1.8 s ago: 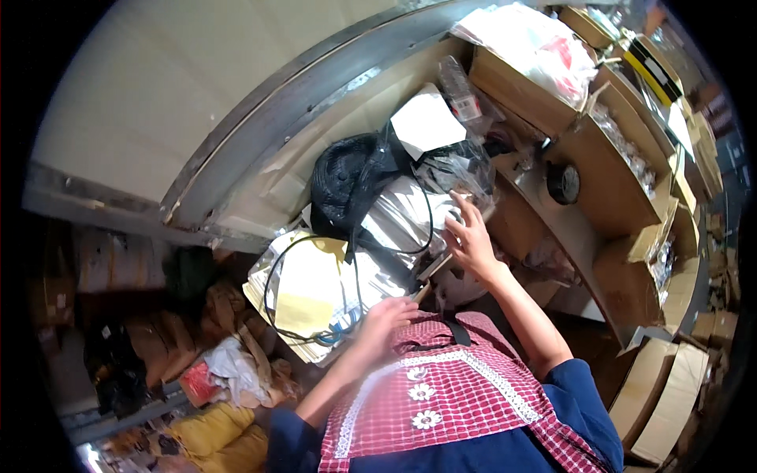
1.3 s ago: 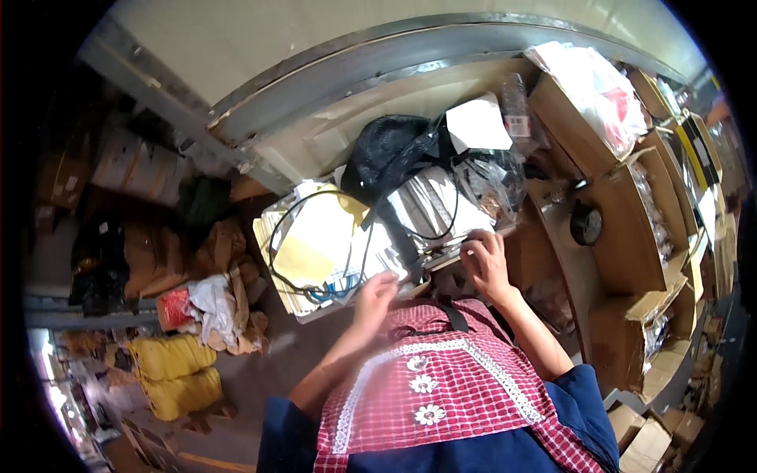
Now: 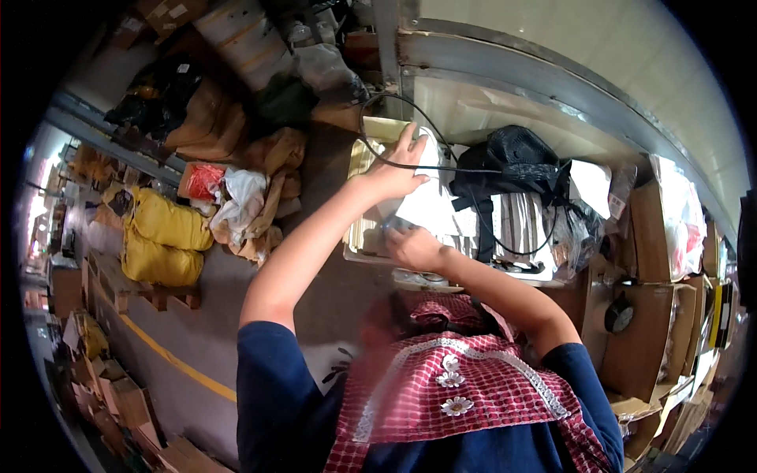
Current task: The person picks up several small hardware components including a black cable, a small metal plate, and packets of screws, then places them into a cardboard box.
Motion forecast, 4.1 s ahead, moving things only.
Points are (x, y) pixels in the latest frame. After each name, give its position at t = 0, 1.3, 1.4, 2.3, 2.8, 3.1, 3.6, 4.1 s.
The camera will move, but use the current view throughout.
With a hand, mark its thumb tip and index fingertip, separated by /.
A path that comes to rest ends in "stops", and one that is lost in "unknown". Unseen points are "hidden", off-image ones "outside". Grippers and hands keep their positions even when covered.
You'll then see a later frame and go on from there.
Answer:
stack of yellow sheets: (381, 160) (376, 205) stops
left hand: (422, 178)/(421, 134) (465, 268)/(442, 227) (469, 269)/(447, 226) (433, 283)/(421, 260) (441, 281)/(437, 263) (443, 285)/(441, 268) (405, 279)/(406, 263) (421, 290)/(414, 267)
right hand: (402, 256)/(394, 242) (420, 209)/(401, 211) (423, 212)/(402, 216) (427, 211)/(411, 211) (424, 206)/(398, 212) stops

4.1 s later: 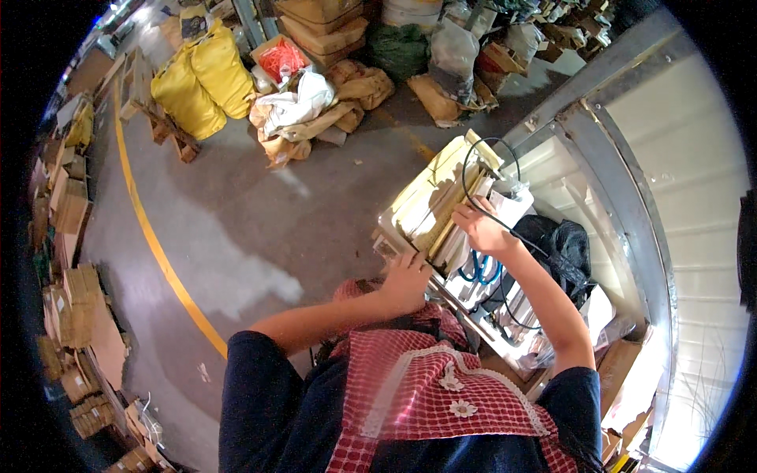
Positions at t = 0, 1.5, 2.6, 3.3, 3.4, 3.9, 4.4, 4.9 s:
left hand: (417, 290)/(425, 267) (438, 261)/(443, 253) (440, 266)/(447, 255) (422, 236)/(426, 221) (419, 234)/(423, 216) (437, 289)/(453, 259) (438, 299)/(453, 270) (437, 306)/(453, 294)
right hand: (469, 228)/(456, 216) (455, 213)/(441, 196) (459, 211)/(442, 191) (490, 234)/(468, 216) (489, 235)/(468, 220) (470, 236)/(456, 224) (471, 240)/(454, 232) (482, 246)/(463, 235)

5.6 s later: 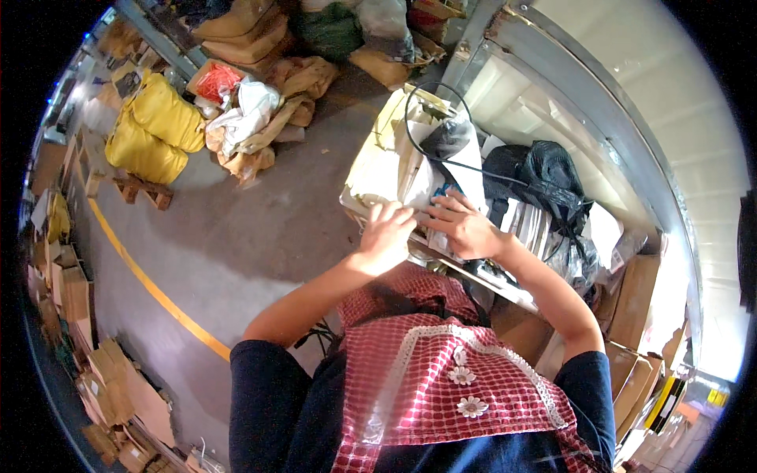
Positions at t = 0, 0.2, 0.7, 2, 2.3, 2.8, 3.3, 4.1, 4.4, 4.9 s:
clear plastic packet with white paper slip: (453, 141) (453, 141) (453, 141) (446, 146) (438, 136) (443, 154) (447, 145) (454, 143) stops
left hand: (404, 235)/(412, 224) (404, 241)/(414, 224) (440, 280)/(431, 231) (458, 271)/(443, 224) (462, 273)/(441, 228) (457, 272)/(438, 230) (453, 270)/(450, 235) (429, 203)/(440, 182) (394, 202)/(417, 186) (422, 214)/(432, 198)
right hand: (453, 240)/(425, 221) (454, 236)/(432, 215) (468, 224)/(449, 212) (445, 201)/(433, 194) (431, 169)/(417, 164) (446, 141)/(439, 138) (460, 160)/(450, 159) (465, 211)/(440, 202) (474, 211)/(446, 205) (471, 210)/(452, 204)

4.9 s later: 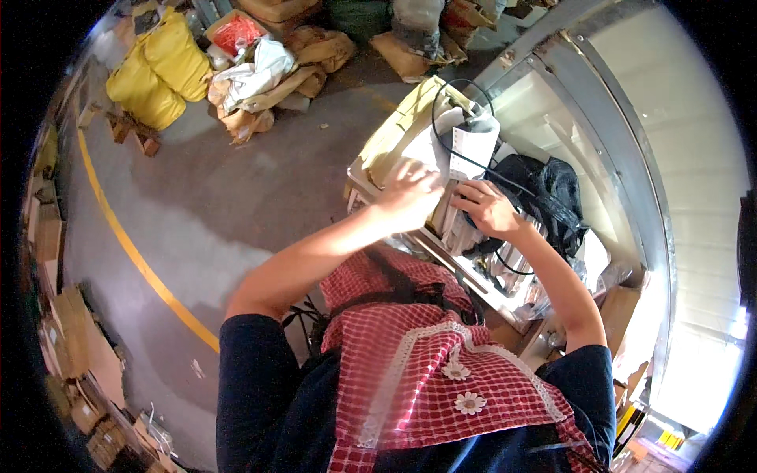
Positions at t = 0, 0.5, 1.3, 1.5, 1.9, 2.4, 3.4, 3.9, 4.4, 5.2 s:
left hand: (423, 204)/(436, 191) (415, 206)/(428, 193) (449, 199)/(438, 202) (439, 217)/(431, 216) (425, 205)/(416, 192) (422, 202)/(431, 187) (420, 213)/(432, 192) (425, 216)/(430, 211) (431, 206)/(439, 207) (431, 207)/(438, 203)

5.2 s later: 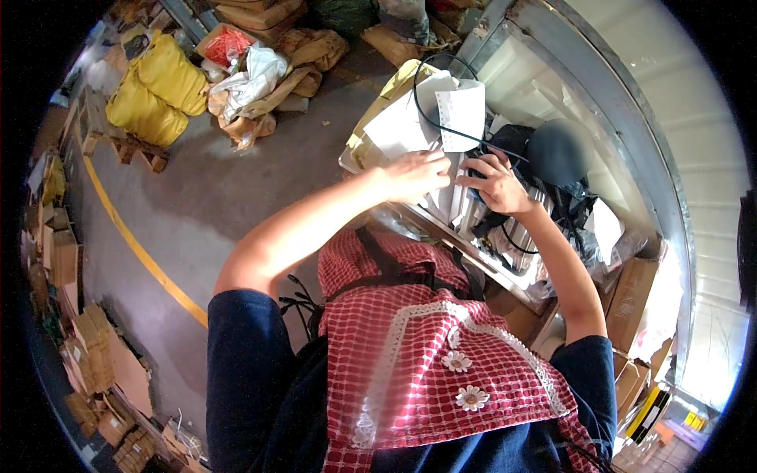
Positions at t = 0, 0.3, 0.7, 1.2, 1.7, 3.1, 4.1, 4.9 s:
large white label sheet: hidden (438, 195) (422, 194) (430, 193) (427, 197) (363, 204) (340, 159) (329, 116)
left hand: (429, 189)/(435, 184) (427, 200)/(436, 197) (362, 206)/(366, 200) (417, 192)/(404, 191) (417, 198)/(407, 202) (317, 240)/(305, 249) (302, 197)/(307, 190) (303, 165)/(310, 159)
right hand: (483, 189)/(459, 181) (481, 187)/(459, 182) (481, 188)/(459, 183) (471, 181)/(457, 179) (441, 172)/(443, 166) (452, 167)/(453, 163) (417, 166)/(448, 167) (415, 195)/(432, 169)

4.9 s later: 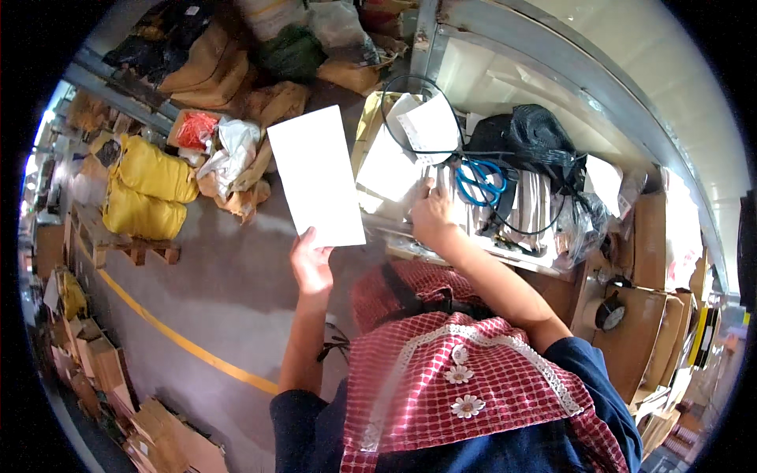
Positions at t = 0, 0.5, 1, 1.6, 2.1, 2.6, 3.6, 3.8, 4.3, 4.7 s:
large white label sheet: (317, 177) (355, 153) (374, 177) (388, 197) (389, 201) (399, 180) (399, 180) (399, 180) (395, 170) (400, 180)
clear plastic packet with white paper slip: (429, 128) (429, 128) (429, 128) (429, 128) (429, 128) (429, 128) (429, 128) (429, 128) (426, 129) (456, 132)
left hand: (310, 228)/(314, 220) (346, 191)/(340, 174) (369, 233)/(340, 199) (370, 245)/(367, 230) (368, 253)/(360, 241) (394, 225)/(392, 216) (418, 214)/(413, 194) (419, 215)/(415, 192) (414, 214)/(411, 200) (377, 199)/(363, 172)
right hand: (420, 218)/(427, 188) (451, 208)/(461, 171) (452, 211)/(459, 182) (438, 218)/(451, 204) (438, 219)/(449, 209) (437, 222)/(447, 209) (441, 224)/(440, 204) (444, 216)/(447, 190) (431, 139)/(418, 121) (492, 130)/(488, 122)

